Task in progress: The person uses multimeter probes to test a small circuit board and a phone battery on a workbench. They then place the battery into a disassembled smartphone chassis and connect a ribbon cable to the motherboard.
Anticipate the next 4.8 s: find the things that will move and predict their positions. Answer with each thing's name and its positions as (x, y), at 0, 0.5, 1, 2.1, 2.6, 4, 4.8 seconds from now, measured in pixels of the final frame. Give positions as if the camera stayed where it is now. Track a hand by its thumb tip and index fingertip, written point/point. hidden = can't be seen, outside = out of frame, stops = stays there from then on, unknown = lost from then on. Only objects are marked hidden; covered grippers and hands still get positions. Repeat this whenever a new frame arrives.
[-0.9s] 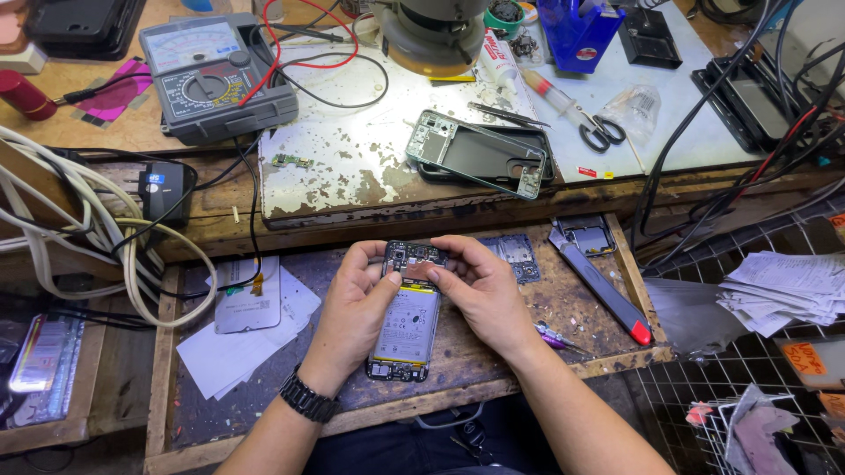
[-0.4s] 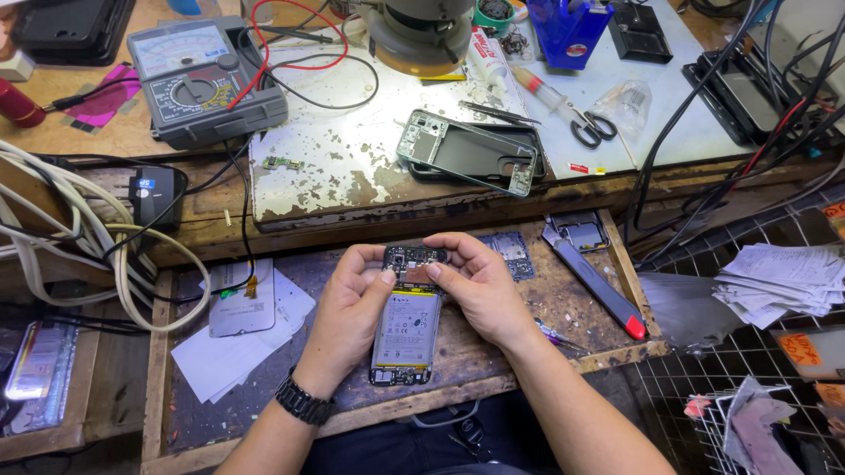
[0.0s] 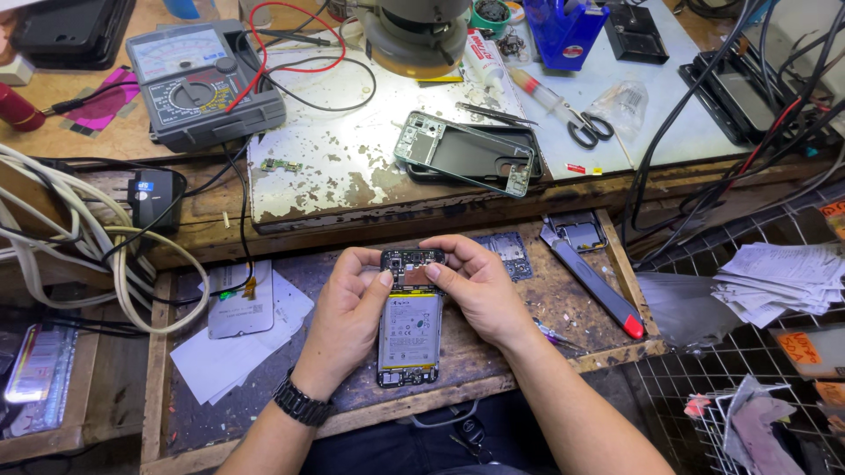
left hand: (390, 276)/(392, 264) (390, 279)/(392, 253) (397, 286)/(401, 252) (392, 290)/(396, 255) (388, 282)/(393, 260) (389, 280)/(394, 247) (397, 281)/(400, 251)
right hand: (430, 267)/(422, 246) (439, 262)/(422, 249) (440, 261)/(424, 251) (425, 274)/(416, 253) (420, 281)/(414, 255) (431, 268)/(425, 241) (431, 267)/(424, 239)

